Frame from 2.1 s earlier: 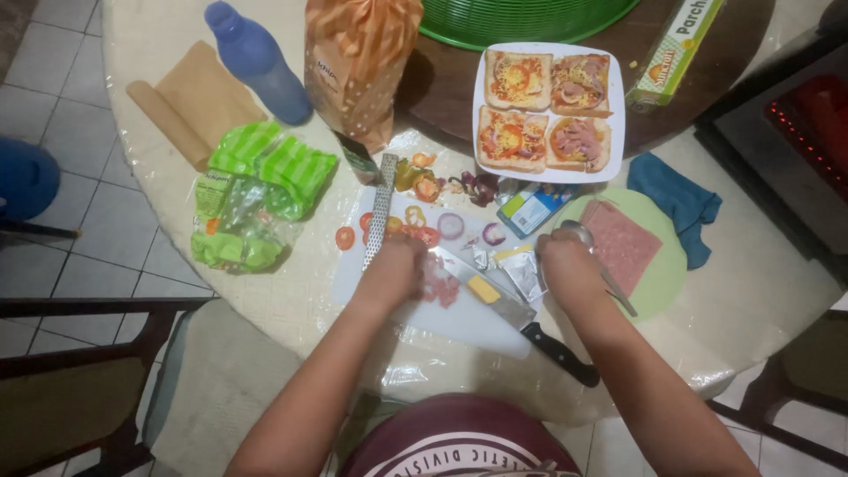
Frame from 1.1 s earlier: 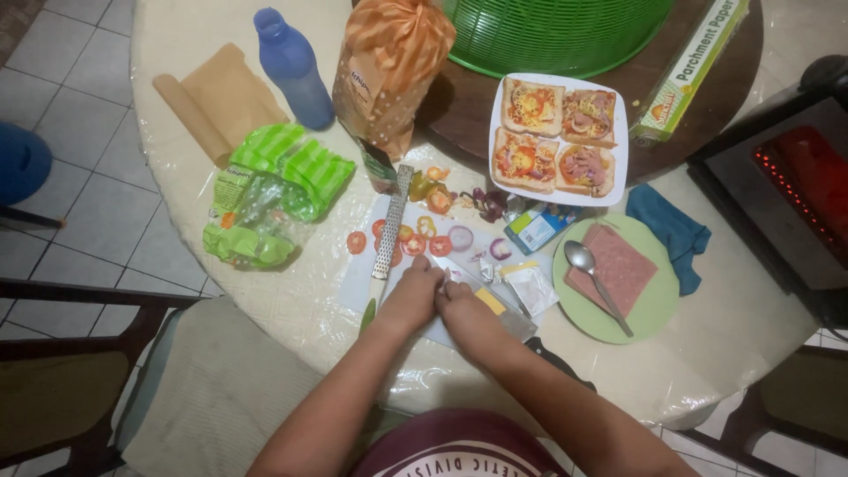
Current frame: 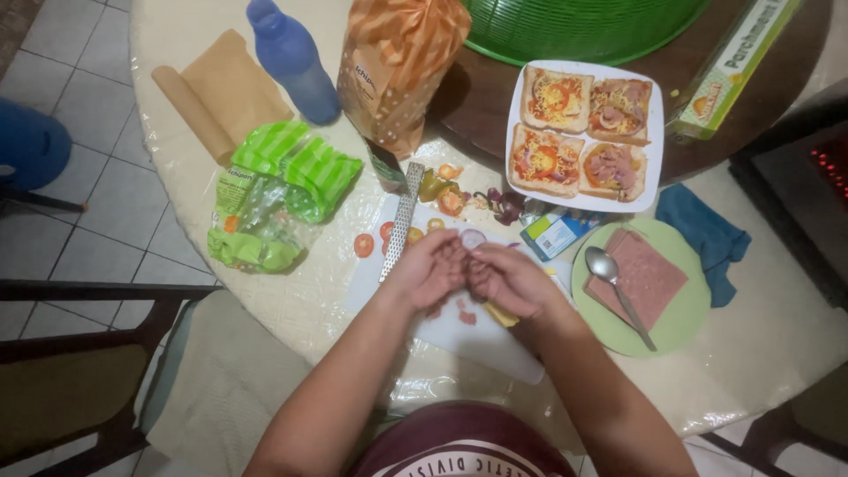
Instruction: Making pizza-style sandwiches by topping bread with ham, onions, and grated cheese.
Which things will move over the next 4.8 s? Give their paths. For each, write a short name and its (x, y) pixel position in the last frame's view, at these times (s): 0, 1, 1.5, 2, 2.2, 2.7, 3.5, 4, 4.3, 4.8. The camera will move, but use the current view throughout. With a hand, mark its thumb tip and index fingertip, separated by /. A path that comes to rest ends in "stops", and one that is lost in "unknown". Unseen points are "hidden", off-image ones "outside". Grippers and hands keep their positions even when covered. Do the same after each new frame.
handful of chopped ham: (462, 266) (547, 145) (543, 156) (542, 141) (540, 150) (541, 151) (531, 157) (537, 156) (539, 156) (539, 168)
left hand: (452, 231)/(458, 243) (529, 133)/(536, 123) (533, 136)/(528, 139) (523, 137)/(535, 125) (523, 128)/(531, 124) (530, 128)/(527, 122) (523, 150)/(525, 150) (511, 140)/(530, 127) (516, 144)/(526, 128) (541, 141)/(543, 130)
right hand: (480, 251)/(472, 255) (553, 161)/(551, 157) (550, 164)/(552, 153) (554, 147)/(545, 131) (557, 147)/(549, 140) (559, 155)/(557, 146) (543, 177)/(538, 154) (562, 165)/(560, 155) (575, 166)/(562, 158) (556, 144)/(556, 124)

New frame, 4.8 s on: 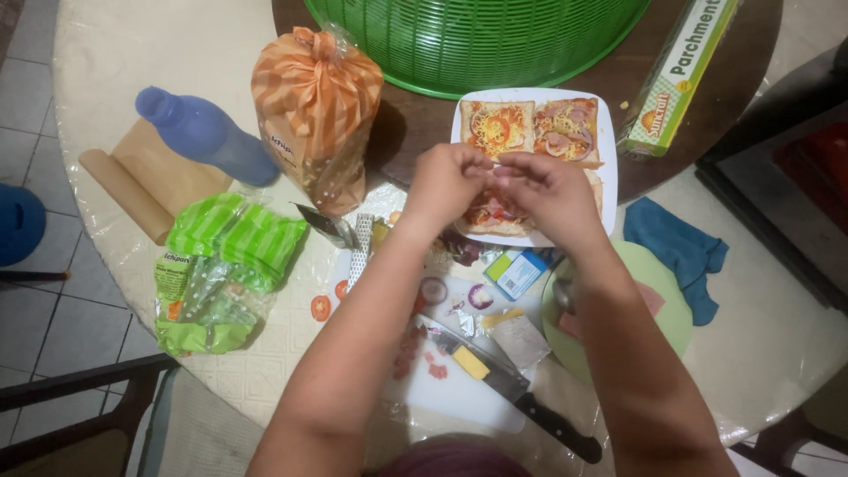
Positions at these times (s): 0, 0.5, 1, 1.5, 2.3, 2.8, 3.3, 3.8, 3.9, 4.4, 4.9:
left hand: (488, 178)/(489, 166) (456, 188)/(456, 169) (401, 343)/(405, 323) (404, 346)/(408, 341) (400, 364)/(403, 345) (410, 346)/(406, 336) (388, 333)/(391, 326) (398, 359)/(394, 334) (397, 347)/(400, 330) (417, 367)/(416, 343) (422, 351)/(426, 331)
right hand: (501, 183)/(499, 161) (507, 138)/(505, 126) (436, 362)/(420, 333) (463, 379)/(446, 363) (431, 376)/(418, 352) (433, 372)/(418, 341) (413, 355)/(408, 342) (416, 346)/(412, 342) (413, 344)/(407, 338) (498, 238)/(498, 230) (524, 193)/(515, 175)

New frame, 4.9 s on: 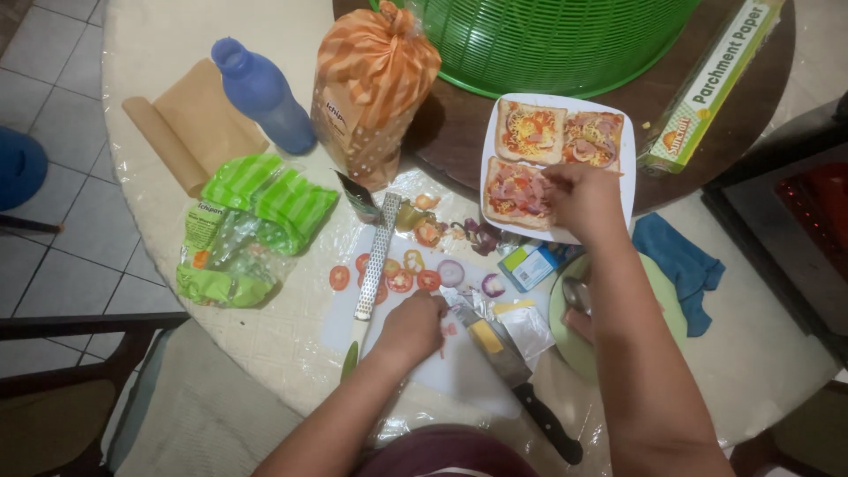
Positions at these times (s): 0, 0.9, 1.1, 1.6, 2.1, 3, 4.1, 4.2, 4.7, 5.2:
pinch of chopped ham: hidden hidden (439, 317) hidden hidden (419, 334) (454, 319) (448, 313) (569, 118) (536, 105)
left hand: (437, 333)/(443, 314) (443, 325)/(437, 320) (410, 319)/(414, 314) (403, 336)/(407, 333) (405, 331)/(407, 329) (416, 325)/(414, 324) (458, 338)/(451, 316) (462, 331)/(458, 309) (463, 291)/(456, 278) (458, 282)/(451, 270)
right hand: (554, 192)/(548, 173) (531, 186)/(530, 171) (456, 297)/(443, 286) (420, 347)/(420, 339) (428, 365)/(425, 353) (419, 342)/(418, 342) (455, 317)/(446, 307) (465, 306)/(456, 298) (559, 125)/(557, 117) (539, 132)/(531, 110)

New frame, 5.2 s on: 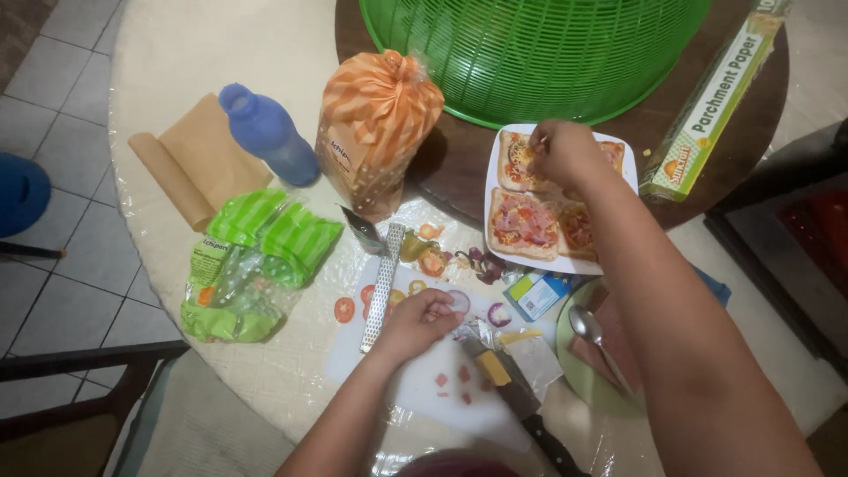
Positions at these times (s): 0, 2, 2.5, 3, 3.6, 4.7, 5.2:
pinch of chopped ham: (535, 146) (501, 156) stops
small bunch of ham bits: (458, 384) (458, 384) (458, 384) (420, 374) hidden hidden (434, 357)
left hand: (459, 319)/(453, 305) (448, 385)/(456, 363) (426, 360)/(434, 355) (409, 370)/(415, 363) (420, 357)/(420, 355) (410, 346)/(409, 343) (426, 343)/(435, 335)

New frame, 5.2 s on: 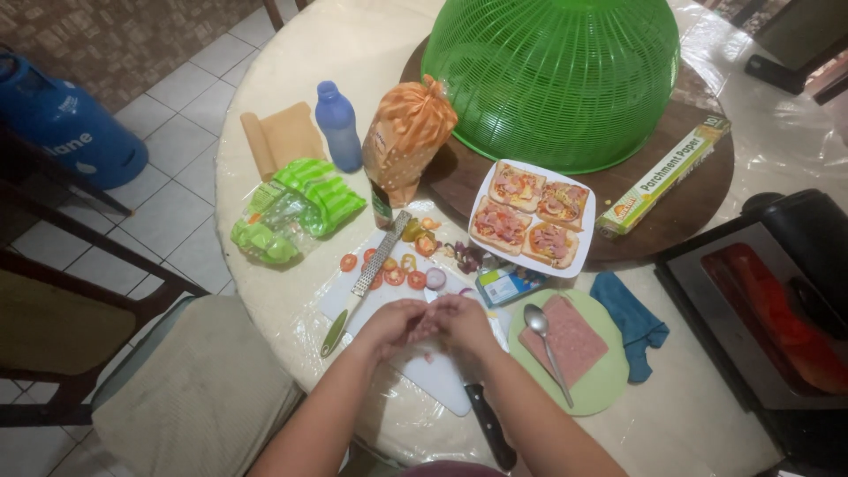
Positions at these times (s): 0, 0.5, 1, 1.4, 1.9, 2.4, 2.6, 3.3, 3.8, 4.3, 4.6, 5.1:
small bunch of ham bits: (427, 322) (455, 290) (531, 195) (528, 181) (535, 174) (507, 193) (515, 192) stops
few ham bits: hidden hidden (432, 352) (432, 352) (432, 352) (432, 352) (432, 352) (432, 352) (432, 352) (418, 347) (409, 344) (405, 341)
left hand: (423, 311)/(431, 309) (452, 289)/(453, 282) (452, 276)/(446, 269) (453, 285)/(446, 277) (449, 294)/(444, 287) (445, 295)/(440, 290) (444, 295)/(438, 290) (433, 305)/(426, 296) (408, 352)/(411, 333) (405, 347)/(411, 346) (406, 342)/(407, 338) (402, 343)/(408, 340)
right hand: (433, 318)/(429, 313) (463, 275)/(448, 276) (528, 199)/(525, 193) (535, 190)/(526, 178) (535, 179)/(533, 168) (513, 206)/(505, 202) (516, 202)/(515, 197) (541, 184)/(537, 176) (448, 329)/(443, 322) (429, 368)/(425, 361) (424, 366)/(418, 357) (415, 356)/(412, 353)

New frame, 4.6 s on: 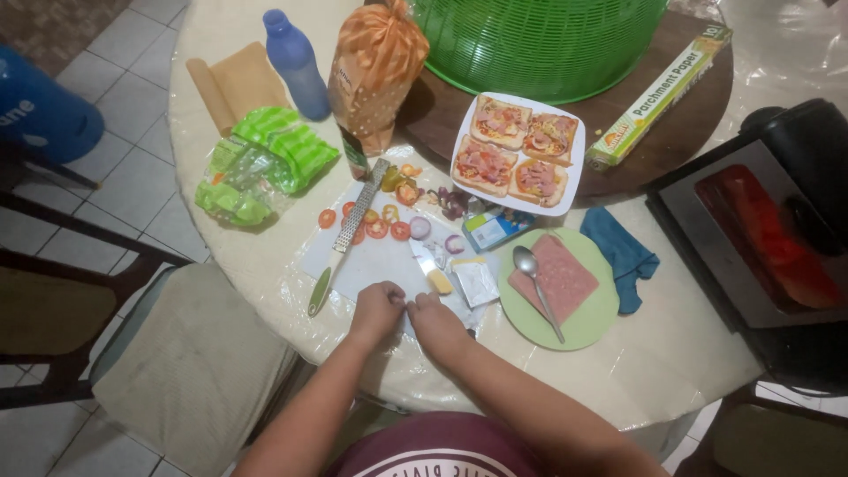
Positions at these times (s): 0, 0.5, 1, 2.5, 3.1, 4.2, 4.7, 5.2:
few ham bits: (404, 302) (400, 299) (416, 278) (501, 128) (510, 119) (504, 130) stops
left hand: (401, 300)/(401, 296) (397, 301)/(402, 297) (401, 309)/(404, 312) (494, 124)/(492, 116) (475, 121)/(475, 115) (475, 132)/(484, 122) (464, 145)/(471, 118) (427, 228)/(426, 209)
right hand: (420, 322)/(413, 314) (411, 313)/(407, 310) (418, 278)/(413, 276) (516, 133)/(510, 126) (514, 114)/(511, 102) (514, 112)/(505, 104) (530, 111)/(521, 104) (455, 274)/(449, 266)

